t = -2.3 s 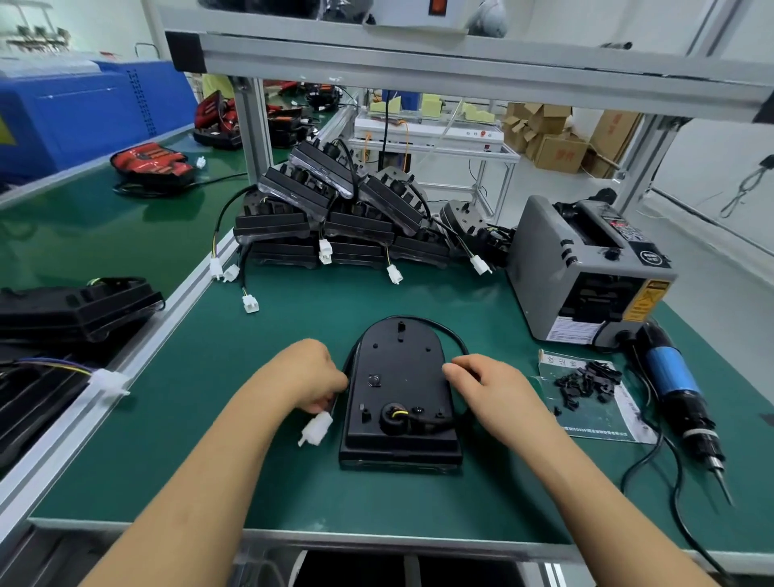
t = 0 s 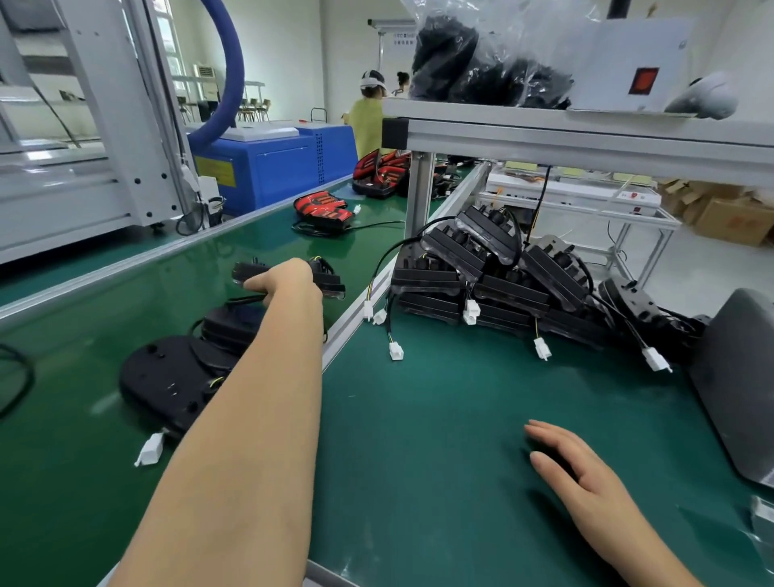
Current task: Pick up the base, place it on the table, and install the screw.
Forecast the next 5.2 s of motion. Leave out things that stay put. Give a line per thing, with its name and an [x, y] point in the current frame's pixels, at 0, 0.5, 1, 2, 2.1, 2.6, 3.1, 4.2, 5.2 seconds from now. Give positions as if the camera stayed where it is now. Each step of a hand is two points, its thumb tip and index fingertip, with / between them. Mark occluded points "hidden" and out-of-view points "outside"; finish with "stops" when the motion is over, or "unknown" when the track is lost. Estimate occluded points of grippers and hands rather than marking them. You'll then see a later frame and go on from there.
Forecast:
black plastic base with cable: [554, 275] [554, 275] [554, 275] [541, 265] [538, 265] [568, 280] [551, 417] [562, 455] [562, 455]
right hand: [530, 460]/[518, 435] [530, 462]/[520, 437] [533, 462]/[524, 435] [537, 297]/[552, 234] [538, 300]/[547, 238] [578, 311]/[571, 251] [617, 518]/[562, 423] [596, 486]/[579, 432] [609, 276]/[603, 275]

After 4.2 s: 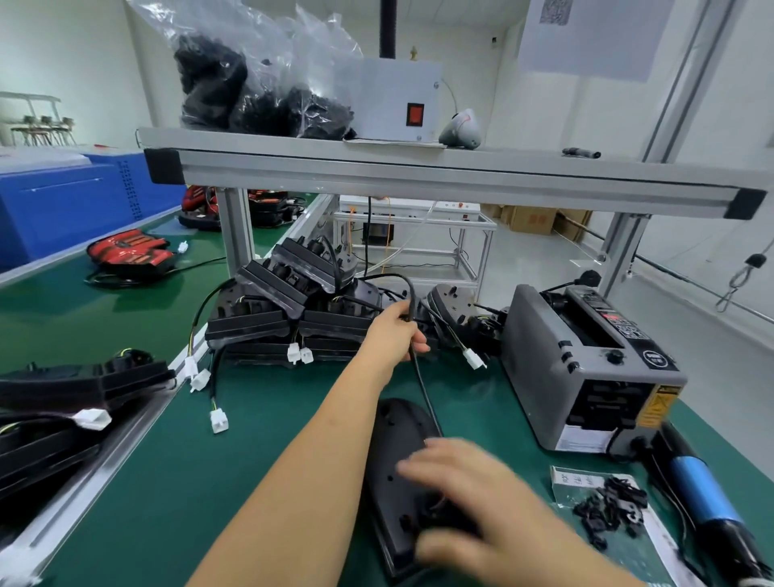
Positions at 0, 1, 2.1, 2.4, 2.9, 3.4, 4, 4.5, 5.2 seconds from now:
black plastic base with cable: [409, 484] [409, 484] [409, 484] [409, 484] [409, 484] [404, 497] [398, 529] stops
black plastic base with cable: [306, 265] [316, 268] [322, 264] [315, 273] [316, 267] [309, 274] stops
left hand: [408, 331]/[410, 304] [320, 302]/[323, 228] [306, 292]/[315, 244] [314, 295]/[319, 238] [323, 283]/[321, 239] [393, 467]/[374, 452] outside/[443, 585] outside outside
right hand: [414, 533]/[395, 476] [425, 292]/[419, 292] [477, 266]/[467, 261] [491, 288]/[475, 286] [433, 377]/[422, 383] [438, 449]/[446, 472] [465, 450]/[468, 409] outside/[447, 571] outside

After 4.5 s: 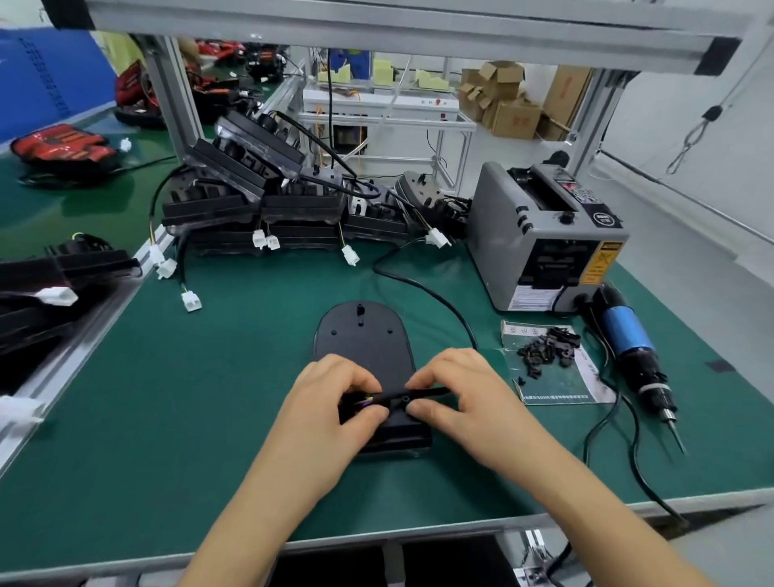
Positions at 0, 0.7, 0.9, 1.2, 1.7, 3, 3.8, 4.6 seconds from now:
small black cable clamp: hidden hidden hidden hidden [547, 344] [403, 414] [393, 408] [388, 397]
left hand: [383, 409]/[383, 400] [393, 416]/[392, 417] [386, 417]/[389, 419] [387, 416]/[389, 420] [386, 415]/[389, 419] [396, 413]/[393, 415] [383, 408]/[380, 404] [396, 403]/[395, 382]
right hand: [404, 404]/[404, 389] [419, 424]/[419, 417] [516, 366]/[507, 362] [522, 352]/[536, 356] [553, 334]/[545, 339] [415, 411]/[404, 401] [406, 402]/[401, 396] [404, 395]/[398, 393]

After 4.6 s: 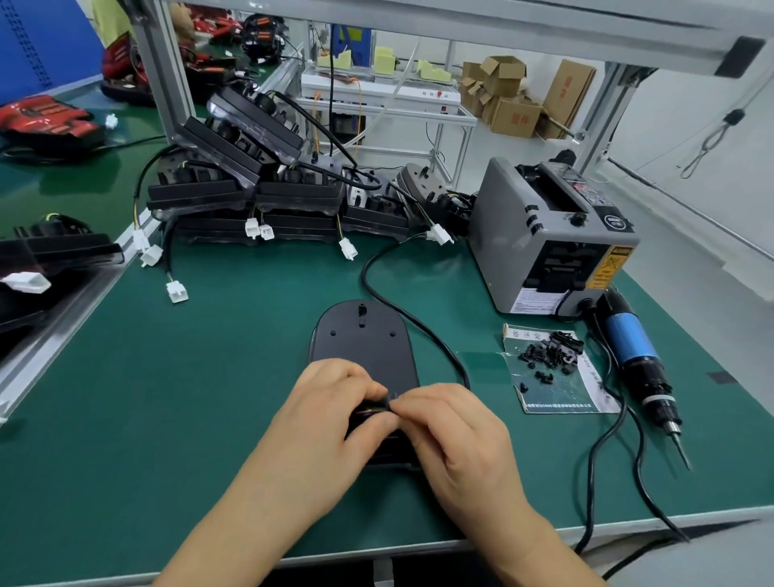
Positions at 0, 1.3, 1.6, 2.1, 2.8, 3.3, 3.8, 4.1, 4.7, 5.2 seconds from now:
small black cable clamp: [387, 404] [385, 404] [386, 405] hidden hidden [376, 412] [376, 417] [377, 418] hidden hidden
small black screw: hidden [521, 384] [416, 390] [391, 394] [384, 397] [381, 404] [380, 409] [378, 410] hidden hidden
left hand: [396, 412]/[395, 389] [378, 412]/[382, 410] [380, 411]/[381, 409] [377, 410]/[381, 411] [379, 412]/[381, 406] [362, 423]/[367, 402] [362, 422]/[367, 415] [362, 422]/[366, 417] [404, 423]/[379, 412] [384, 420]/[381, 417]
right hand: [404, 404]/[397, 400] [521, 380]/[520, 384] [414, 397]/[420, 399] [388, 394]/[395, 396] [380, 399]/[382, 397] [380, 405]/[380, 402] [378, 408]/[380, 405] [369, 410]/[378, 404] [374, 407]/[380, 396] [374, 407]/[381, 395]

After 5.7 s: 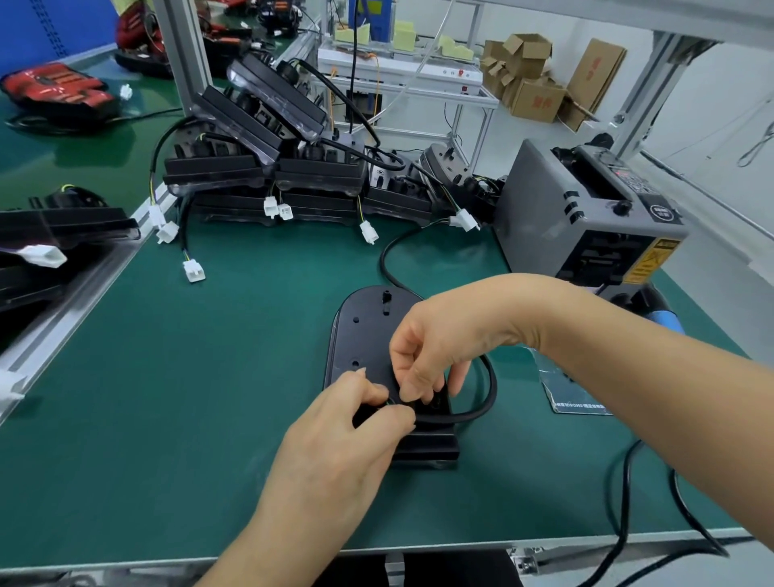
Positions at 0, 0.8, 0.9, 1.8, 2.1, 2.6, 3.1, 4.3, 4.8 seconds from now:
blue and black electric screwdriver: [663, 321] [663, 321] [663, 321] [675, 366] [671, 364] [747, 334] [639, 255] [458, 206] [449, 211]
right hand: [398, 395]/[409, 391] [397, 391]/[403, 395] [395, 391]/[401, 394] [643, 334]/[662, 320] [651, 338]/[659, 348] [714, 289]/[696, 319] [667, 181]/[616, 200] [451, 146]/[416, 157] [436, 157]/[393, 164]

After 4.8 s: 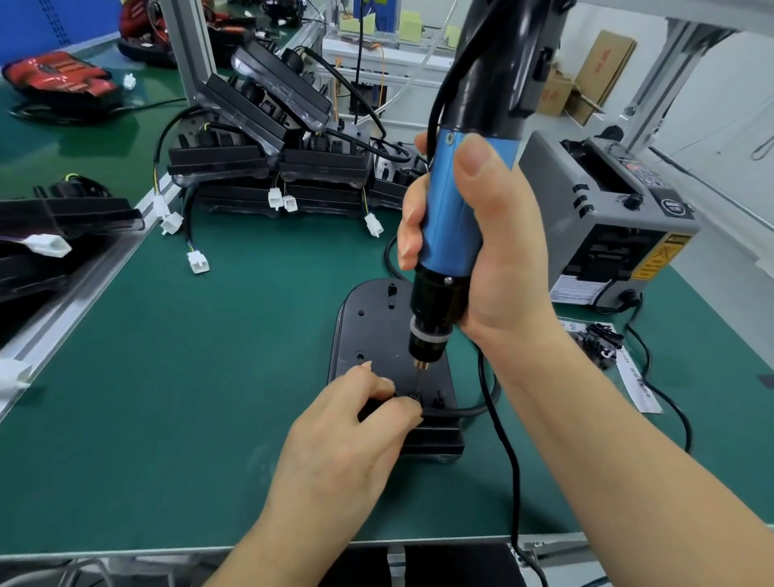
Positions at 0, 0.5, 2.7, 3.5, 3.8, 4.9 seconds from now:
black plastic base with cable: [393, 368] [393, 368] [413, 361] [405, 364] stops
blue and black electric screwdriver: [462, 200] [469, 202] [691, 227] [690, 352] [681, 359] [705, 337]
left hand: [396, 416]/[404, 410] [398, 416]/[403, 411] [420, 451]/[429, 411] [418, 417]/[420, 407] [418, 420]/[418, 410] [418, 411]/[419, 396]
right hand: [448, 145]/[402, 153] [443, 157]/[417, 150] [730, 150]/[632, 181] [666, 319]/[687, 339] [643, 324]/[685, 321] [600, 316]/[589, 323]

